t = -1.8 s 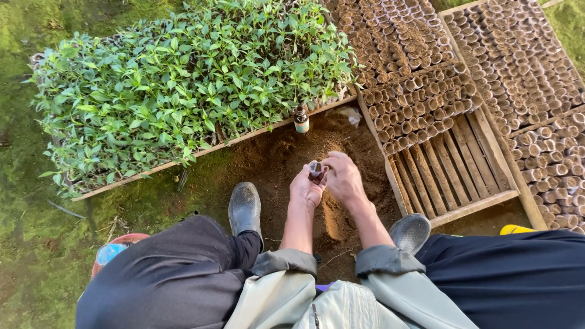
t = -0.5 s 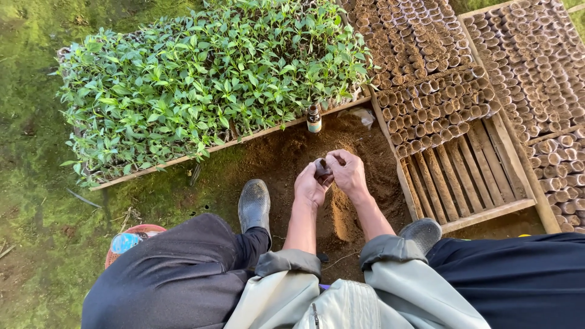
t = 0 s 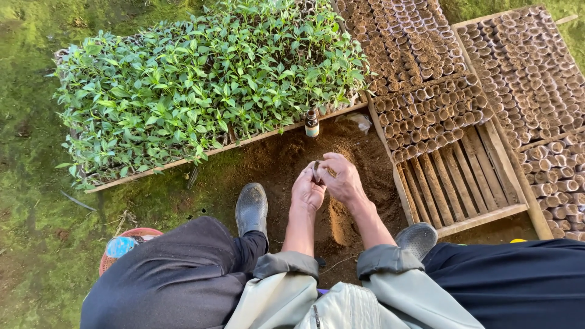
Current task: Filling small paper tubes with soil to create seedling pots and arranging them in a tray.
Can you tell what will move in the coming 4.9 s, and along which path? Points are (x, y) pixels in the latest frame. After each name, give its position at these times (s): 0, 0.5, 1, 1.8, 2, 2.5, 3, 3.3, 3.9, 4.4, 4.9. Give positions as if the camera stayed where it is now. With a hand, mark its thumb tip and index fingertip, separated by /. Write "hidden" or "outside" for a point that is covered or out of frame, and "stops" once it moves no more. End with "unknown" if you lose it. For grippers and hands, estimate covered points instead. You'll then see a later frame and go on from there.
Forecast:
right hand: (320, 168)/(320, 170) (326, 187)/(325, 179) (333, 165)/(331, 164) (325, 167)/(321, 163) (327, 167)/(323, 162) (330, 167)/(322, 163) (323, 180)/(320, 174) (326, 177)/(319, 173) (326, 188)/(323, 187) (333, 163)/(333, 158) (328, 166)/(317, 160)

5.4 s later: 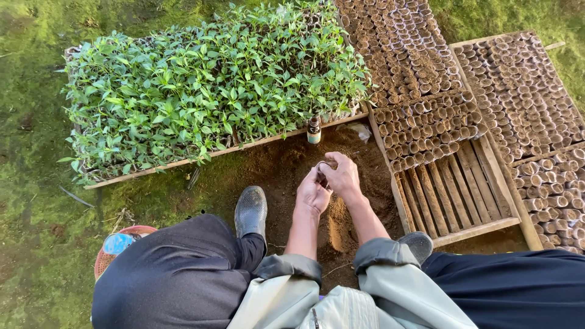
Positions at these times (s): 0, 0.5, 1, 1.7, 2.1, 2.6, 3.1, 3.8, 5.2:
small paper tube pot: (323, 171) (318, 170) (318, 170) (320, 170) (320, 171) (313, 170) (315, 171) (318, 168) (480, 140)
left hand: (314, 165)/(318, 166) (310, 165)/(314, 164) (308, 163)/(313, 161) (310, 163)/(316, 159) (308, 164)/(314, 160) (300, 165)/(309, 163) (301, 166)/(309, 162) (307, 165)/(315, 161) (379, 173)/(368, 150)
right hand: (322, 167)/(327, 157) (321, 193)/(321, 187) (330, 168)/(331, 162) (320, 162)/(324, 158) (319, 168)/(328, 163) (320, 190)/(323, 188) (325, 165)/(325, 159) (317, 166)/(320, 165) (478, 139)/(476, 139)

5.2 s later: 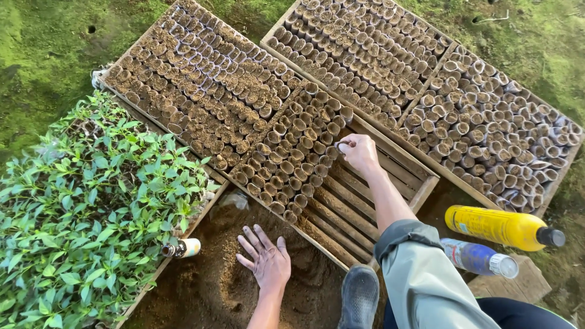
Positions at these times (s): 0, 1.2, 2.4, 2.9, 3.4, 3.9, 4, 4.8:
small paper tube pot: hidden hidden (223, 255) (223, 314) (216, 310) (216, 320) (217, 318) (220, 316)
left hand: (281, 240)/(254, 228) (252, 277)/(243, 266) (220, 299)/(216, 292) (214, 303)/(215, 304) (200, 310)/(204, 315) (203, 307)/(208, 311) (204, 307)/(208, 312) (227, 318)/(219, 299)
right hand: (341, 147)/(339, 147) (256, 223)/(260, 222) (227, 259)/(227, 266) (223, 320)/outside (221, 324)/(224, 317) outside outside/(222, 328) (226, 323)/(228, 322)

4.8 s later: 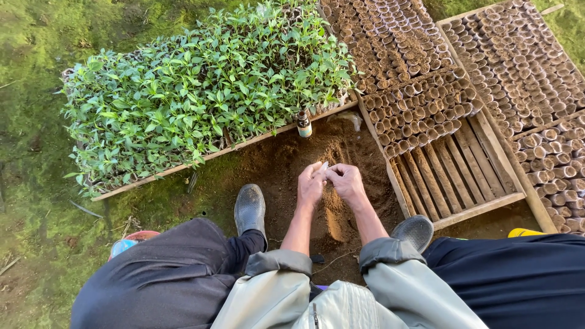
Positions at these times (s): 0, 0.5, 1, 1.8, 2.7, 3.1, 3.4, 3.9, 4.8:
small paper tube pot: (321, 170) (327, 168) (323, 171) (304, 169) (320, 176) stops
left hand: (325, 173)/(320, 163) (328, 176)/(324, 162) (317, 175)/(319, 178) (298, 172)/(301, 173) (322, 179)/(323, 179) stops
right hand: (326, 174)/(325, 175) (327, 174)/(325, 176) (325, 175)/(325, 177) (317, 189)/(314, 174) (324, 179)/(325, 179) (327, 177)/(326, 176) (328, 176)/(324, 172) (328, 177)/(322, 172) (323, 181)/(322, 179)

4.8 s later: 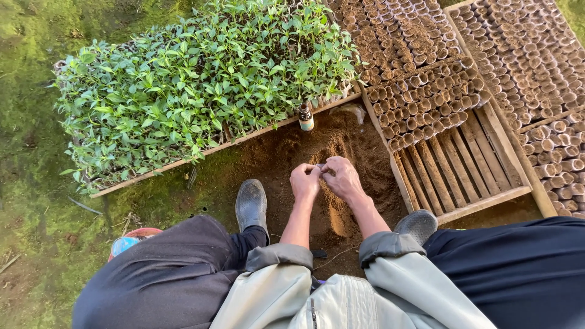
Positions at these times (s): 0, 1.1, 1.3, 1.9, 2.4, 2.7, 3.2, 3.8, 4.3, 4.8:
left hand: (319, 172)/(320, 171) (307, 167)/(308, 164) (302, 165)/(304, 162) (297, 162)/(303, 158) (301, 163)/(306, 160) (304, 162)/(309, 159) (307, 162)/(311, 159) (309, 162)/(313, 160) (308, 163)/(309, 160) (297, 167)/(304, 162)
right hand: (323, 174)/(321, 173) (316, 172)/(310, 170) (324, 172)/(324, 165) (323, 188)/(322, 184) (323, 159)/(321, 154) (325, 160)/(321, 155) (325, 162)/(318, 157) (318, 170)/(313, 165) (319, 175)/(316, 174) (322, 162)/(323, 153)

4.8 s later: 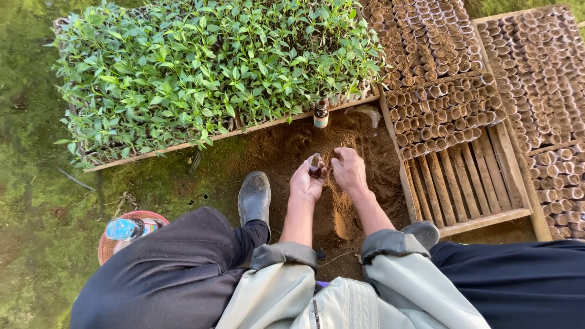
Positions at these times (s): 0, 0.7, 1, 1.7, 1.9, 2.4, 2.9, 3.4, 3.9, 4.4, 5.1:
small paper tube pot: (316, 164) (318, 156) (320, 158) (325, 158) (325, 159) (323, 160) (317, 162) (317, 158) (323, 157) (325, 157) (315, 160)
left hand: (305, 161)/(313, 157) (309, 150)/(314, 148) (310, 152)/(315, 147) (313, 152)/(317, 148) (313, 154)/(318, 148) (309, 155)/(317, 151) (303, 158)/(315, 156) (304, 154)/(315, 155) (310, 151)/(319, 154) (313, 151)/(322, 152) (301, 154)/(312, 157)
right hand: (334, 160)/(336, 150) (331, 180)/(329, 175) (339, 153)/(337, 149) (339, 156)/(335, 150) (340, 158)/(335, 151) (337, 165)/(329, 157) (340, 160)/(337, 149) (329, 184)/(327, 178) (339, 152)/(335, 148) (336, 155)/(327, 150) (331, 172)/(331, 163)

